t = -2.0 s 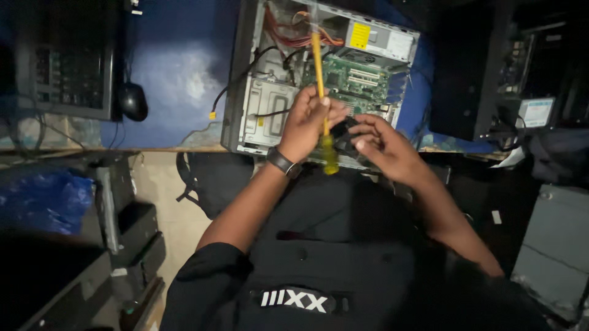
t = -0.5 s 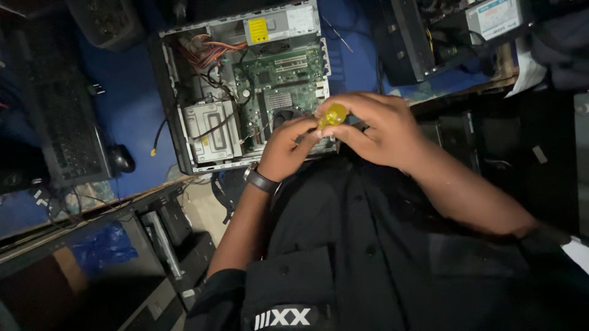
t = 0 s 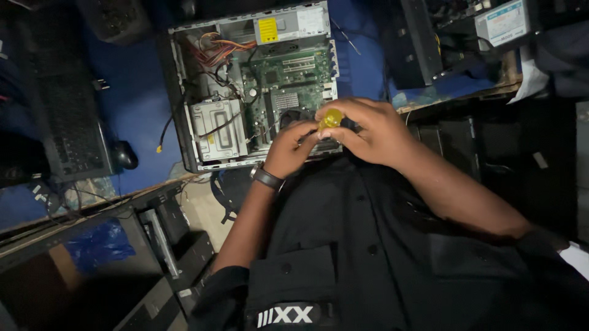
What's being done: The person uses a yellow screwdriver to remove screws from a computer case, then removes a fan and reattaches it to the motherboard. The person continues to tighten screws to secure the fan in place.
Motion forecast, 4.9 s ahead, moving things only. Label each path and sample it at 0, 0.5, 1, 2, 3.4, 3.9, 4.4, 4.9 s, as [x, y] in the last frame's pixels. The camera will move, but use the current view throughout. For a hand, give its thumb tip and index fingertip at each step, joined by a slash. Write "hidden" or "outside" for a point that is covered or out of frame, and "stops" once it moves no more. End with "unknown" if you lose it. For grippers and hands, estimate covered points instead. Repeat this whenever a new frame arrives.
yellow screwdriver: [328, 121] [309, 146] [316, 144] [335, 149] [283, 104] [286, 106] [295, 105] [294, 104]
left hand: [320, 137]/[321, 126] [308, 151]/[313, 137] [315, 149]/[328, 136] [332, 152]/[343, 146] [298, 108]/[302, 89] [298, 110]/[303, 97] [298, 116]/[298, 96] [301, 110]/[303, 98]
right hand: [327, 131]/[323, 110] [310, 163]/[306, 140] [307, 166]/[317, 140] [331, 170]/[369, 163] [274, 113]/[270, 87] [271, 117]/[266, 94] [273, 116]/[313, 108] [288, 96]/[315, 96]

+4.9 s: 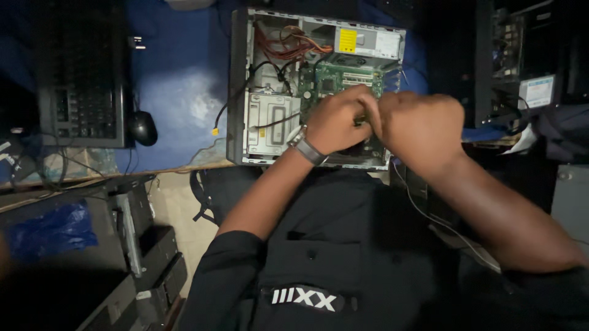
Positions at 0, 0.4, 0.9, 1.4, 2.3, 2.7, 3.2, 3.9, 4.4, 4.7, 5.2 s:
yellow screwdriver: [370, 117] [380, 110] [375, 108] [373, 116] [375, 112] [314, 117] [283, 127] [397, 137] [405, 150] [405, 151] [389, 163]
left hand: [372, 123]/[376, 112] [385, 125]/[388, 101] [376, 122]/[386, 89] [377, 131]/[382, 112] [366, 125]/[375, 107] [337, 116]/[334, 108] [306, 120]/[304, 116] [403, 149]/[407, 131] [396, 158]/[401, 144] [396, 160]/[400, 145] [396, 168]/[397, 151]
right hand: [373, 108]/[397, 114] [373, 114]/[412, 113] [364, 116]/[379, 97] [374, 133]/[376, 115] [364, 121]/[393, 112] [347, 160]/[353, 116] [345, 155]/[351, 116] [405, 161]/[411, 120] [405, 160]/[411, 132] [408, 163]/[414, 135] [401, 178]/[402, 154]

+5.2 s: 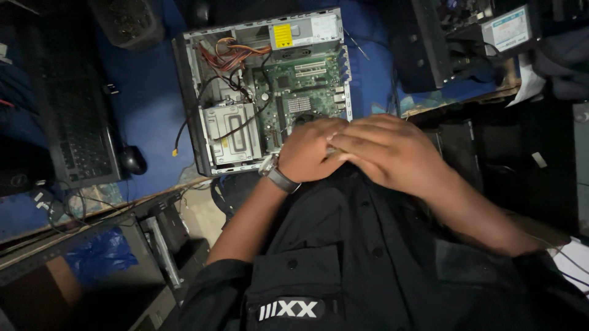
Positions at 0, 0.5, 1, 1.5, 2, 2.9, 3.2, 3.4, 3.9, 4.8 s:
yellow screwdriver: [335, 150] [335, 149] [326, 144] [356, 153] [361, 163] [350, 137] [340, 139] [347, 144] [350, 138] [358, 136]
left hand: [350, 153]/[348, 136] [341, 150]/[338, 128] [338, 146]/[335, 122] [356, 161]/[353, 143] [365, 172]/[348, 153] [345, 151]/[355, 128] [346, 145]/[359, 123] [347, 154]/[362, 135] [349, 153]/[359, 135] [349, 149]/[361, 132]
right hand: [342, 163]/[335, 139] [326, 157]/[346, 139] [324, 154]/[348, 134] [346, 162]/[376, 160] [356, 183]/[383, 171] [339, 150]/[368, 139] [342, 151]/[365, 133] [340, 150]/[363, 141] [341, 140]/[366, 138] [345, 143]/[373, 138]

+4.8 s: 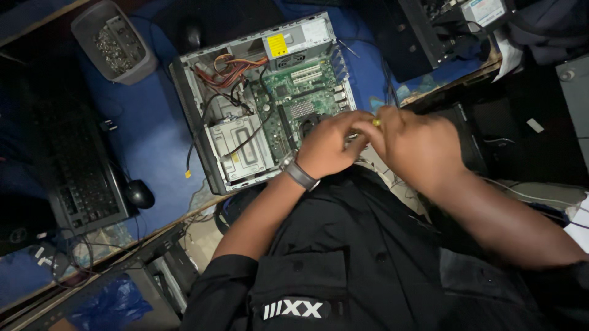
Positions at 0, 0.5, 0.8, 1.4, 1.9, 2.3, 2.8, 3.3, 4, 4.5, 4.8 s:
yellow screwdriver: [371, 125] [359, 124] [361, 120] [325, 107] [313, 105] [314, 107] [314, 102] [321, 104] [314, 98] [308, 96] [299, 100]
left hand: [363, 140]/[372, 122] [368, 134]/[371, 107] [361, 128]/[364, 113] [322, 116]/[318, 96] [313, 115]/[310, 97] [311, 116]/[313, 98] [317, 112]/[316, 90] [320, 114]/[321, 96] [320, 113]/[317, 89] [312, 110]/[309, 79] [304, 103]/[300, 84]
right hand: [361, 133]/[386, 124] [370, 130]/[373, 106] [360, 130]/[368, 107] [320, 121]/[320, 92] [308, 119]/[307, 90] [306, 121]/[299, 95] [302, 114]/[322, 95] [306, 117]/[332, 95] [310, 114]/[322, 92] [311, 102]/[317, 85] [297, 115]/[298, 91]

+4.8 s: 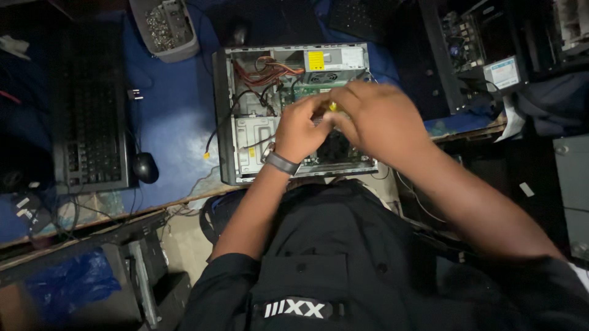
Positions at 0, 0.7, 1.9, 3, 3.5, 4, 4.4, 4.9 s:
yellow screwdriver: [331, 109] [339, 150] [355, 148] [354, 153] [344, 154] [340, 154] [328, 163] [327, 166]
left hand: [332, 114]/[333, 96] [339, 158]/[337, 143] [348, 158]/[354, 140] [347, 166]/[352, 148] [342, 165]/[345, 146] [337, 161]/[337, 137] [329, 167]/[327, 146] [326, 167]/[322, 153]
right hand: [330, 119]/[337, 98] [344, 161]/[338, 133] [345, 159]/[361, 141] [340, 156]/[356, 145] [331, 158]/[349, 149] [334, 165]/[342, 145] [323, 175]/[335, 154] [320, 173]/[334, 156]

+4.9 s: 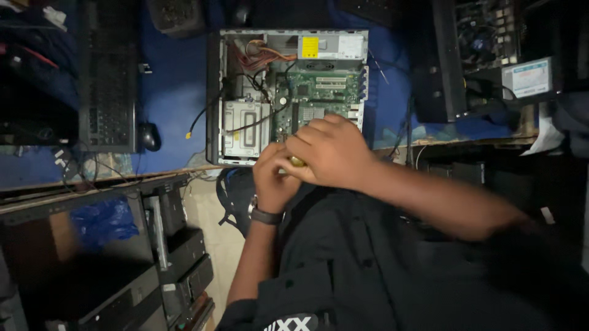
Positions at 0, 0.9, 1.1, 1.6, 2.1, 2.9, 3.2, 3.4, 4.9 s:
yellow screwdriver: [296, 161] [286, 162] [286, 162] [286, 167] [285, 168] [334, 128] [334, 126] stops
left hand: [302, 160]/[297, 147] [291, 167]/[290, 146] [295, 162]/[287, 146] [299, 162]/[289, 152] [297, 159]/[288, 152] [338, 134]/[332, 119] [337, 131]/[334, 118] [333, 132]/[334, 119] [346, 121]/[343, 101]
right hand: [282, 168]/[300, 152] [278, 172]/[283, 148] [284, 178]/[279, 153] [286, 182]/[281, 159] [292, 175]/[273, 156] [339, 137]/[331, 111] [336, 133]/[329, 111] [335, 131]/[329, 111] [344, 128]/[338, 107]

